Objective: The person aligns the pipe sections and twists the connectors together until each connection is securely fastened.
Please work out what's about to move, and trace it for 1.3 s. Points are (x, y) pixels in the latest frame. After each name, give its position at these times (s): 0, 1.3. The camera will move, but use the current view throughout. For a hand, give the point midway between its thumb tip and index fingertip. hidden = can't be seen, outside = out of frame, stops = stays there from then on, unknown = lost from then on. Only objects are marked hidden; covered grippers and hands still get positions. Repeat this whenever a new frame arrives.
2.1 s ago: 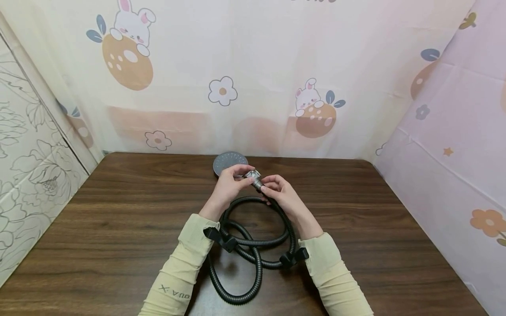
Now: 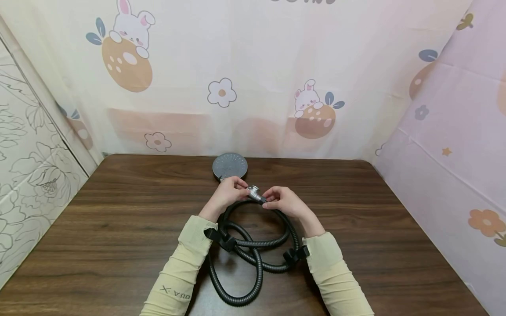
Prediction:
silver metal valve connector: (254, 192) (252, 203)
left hand: (256, 190) (254, 202)

